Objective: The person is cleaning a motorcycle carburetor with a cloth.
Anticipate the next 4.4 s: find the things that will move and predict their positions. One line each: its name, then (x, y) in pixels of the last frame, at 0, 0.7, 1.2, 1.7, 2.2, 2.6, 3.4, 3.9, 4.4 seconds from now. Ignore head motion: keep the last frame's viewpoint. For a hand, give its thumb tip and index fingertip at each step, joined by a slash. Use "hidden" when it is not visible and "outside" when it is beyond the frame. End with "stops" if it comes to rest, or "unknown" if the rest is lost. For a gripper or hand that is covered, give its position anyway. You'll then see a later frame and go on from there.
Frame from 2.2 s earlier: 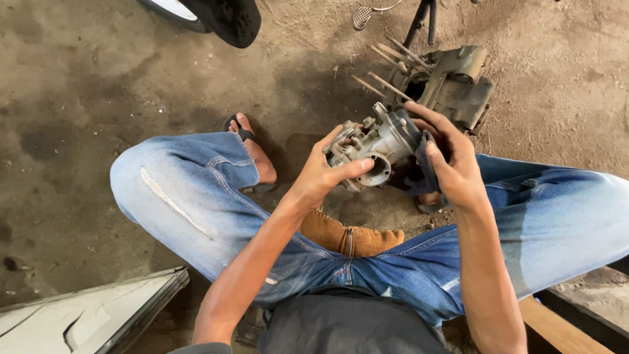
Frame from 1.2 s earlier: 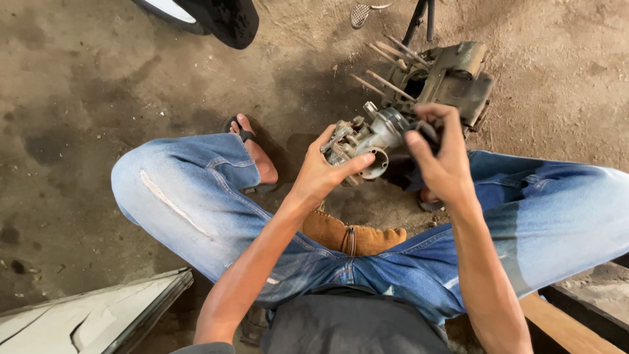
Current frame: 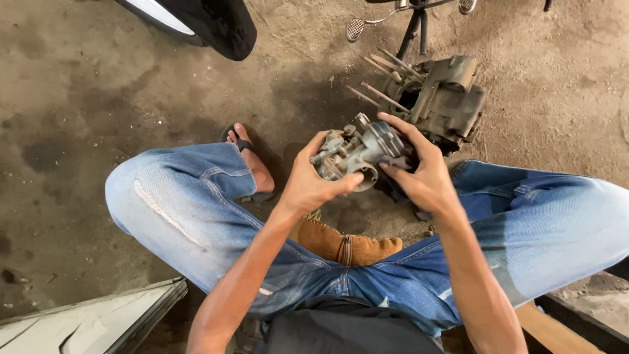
dark cleaning cloth: (405, 181) (408, 182) (388, 180) (398, 179) (394, 181) (401, 180) (410, 179) (395, 179) (428, 173)
left hand: (360, 178)/(352, 142) (346, 164)/(345, 133) (354, 162)/(352, 143) (344, 158)/(351, 136) (362, 167)/(360, 145) (362, 170)/(360, 144) (331, 147)/(357, 146) (355, 169)/(360, 146) (361, 179)/(348, 132)
right hand: (381, 167)/(383, 117) (400, 176)/(393, 116) (378, 157)/(392, 113) (385, 168)/(391, 113) (384, 157)/(396, 118) (380, 167)/(390, 118) (406, 166)/(405, 114) (378, 162)/(399, 122) (483, 122)/(454, 120)

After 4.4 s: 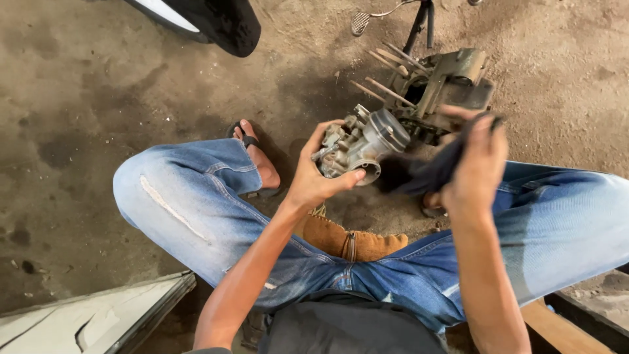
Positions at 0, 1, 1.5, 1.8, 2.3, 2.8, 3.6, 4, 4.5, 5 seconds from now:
dark cleaning cloth: (430, 169) (408, 176) (418, 174) (409, 173) (398, 175) (394, 174) (389, 173) (390, 176) (427, 172) (426, 162)
right hand: (487, 116)/(457, 114) (407, 162)/(403, 154) (421, 173)/(412, 160) (411, 167)/(407, 156) (389, 171)/(390, 114) (380, 165)/(386, 123) (375, 155)/(387, 120) (377, 156)/(392, 121) (434, 153)/(446, 110) (426, 149)/(446, 129)

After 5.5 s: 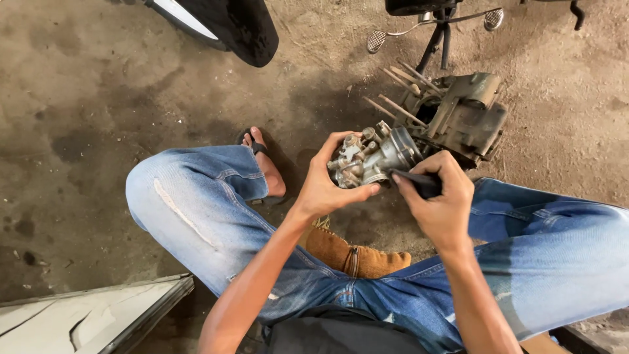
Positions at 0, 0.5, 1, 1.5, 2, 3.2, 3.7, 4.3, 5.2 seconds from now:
silver metal carburetor: (374, 157) (382, 173) (388, 170) (361, 158) (381, 161) (372, 158) (372, 159) (367, 151) (372, 147)
dark cleaning cloth: (421, 184) (400, 203) (400, 203) (414, 196) (393, 194) (398, 176) (394, 176) (415, 173) (390, 178)
left hand: (375, 189)/(361, 138) (381, 203)/(372, 148) (387, 199)/(375, 144) (364, 182)/(341, 131) (375, 192)/(366, 147) (371, 189)/(356, 143) (378, 185)/(351, 138) (375, 179)/(349, 132) (375, 176)/(352, 134)
right hand: (399, 175)/(419, 173) (387, 183)/(405, 152) (393, 169)/(406, 144) (436, 164)/(437, 158) (379, 163)/(396, 129) (394, 160)/(398, 123) (392, 158)/(396, 125) (419, 161)/(434, 152) (390, 168)/(392, 155)

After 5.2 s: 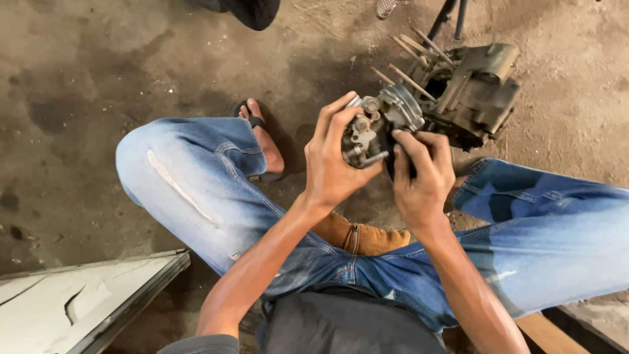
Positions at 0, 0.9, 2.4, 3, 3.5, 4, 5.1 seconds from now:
dark cleaning cloth: (397, 157) (390, 163) (391, 166) (391, 173) (385, 185) (389, 169) (405, 176)
left hand: (381, 155)/(358, 109) (374, 162)/(357, 110) stops
right hand: (398, 146)/(401, 132) (395, 157)/(388, 144) (386, 172)/(376, 140) (392, 172)/(380, 141) (390, 181)/(374, 148) (382, 177)/(373, 147) (394, 162)/(388, 136)

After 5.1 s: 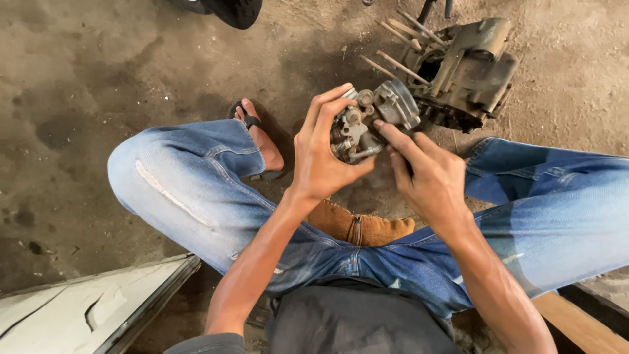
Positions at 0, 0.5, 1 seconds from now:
dark cleaning cloth: (401, 162) (401, 190) (408, 169)
left hand: (371, 151)/(352, 101) (372, 153)/(348, 97) (334, 124)/(356, 106)
right hand: (390, 149)/(381, 122) (412, 153)/(403, 141) (403, 147)/(416, 123)

